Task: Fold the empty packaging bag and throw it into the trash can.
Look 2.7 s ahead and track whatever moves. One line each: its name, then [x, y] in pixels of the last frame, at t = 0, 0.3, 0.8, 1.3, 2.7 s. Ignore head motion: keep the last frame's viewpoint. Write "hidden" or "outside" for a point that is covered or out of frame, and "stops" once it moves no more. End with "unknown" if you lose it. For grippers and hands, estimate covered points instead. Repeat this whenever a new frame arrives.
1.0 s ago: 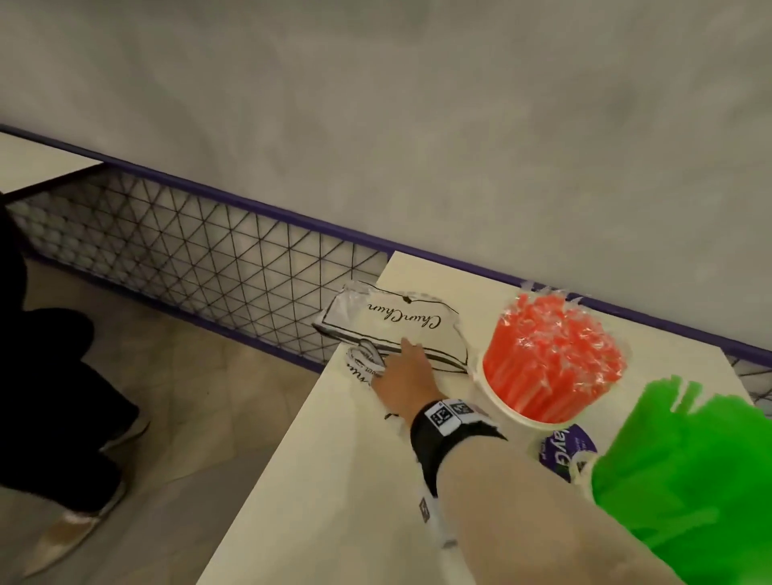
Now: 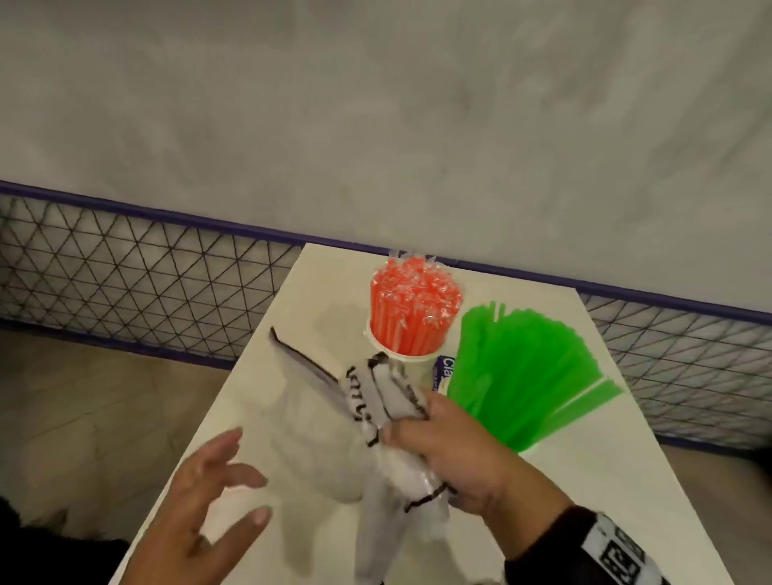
white ChunChun plastic packaging bag: hidden [522, 338] [551, 366] [555, 409] [526, 389]

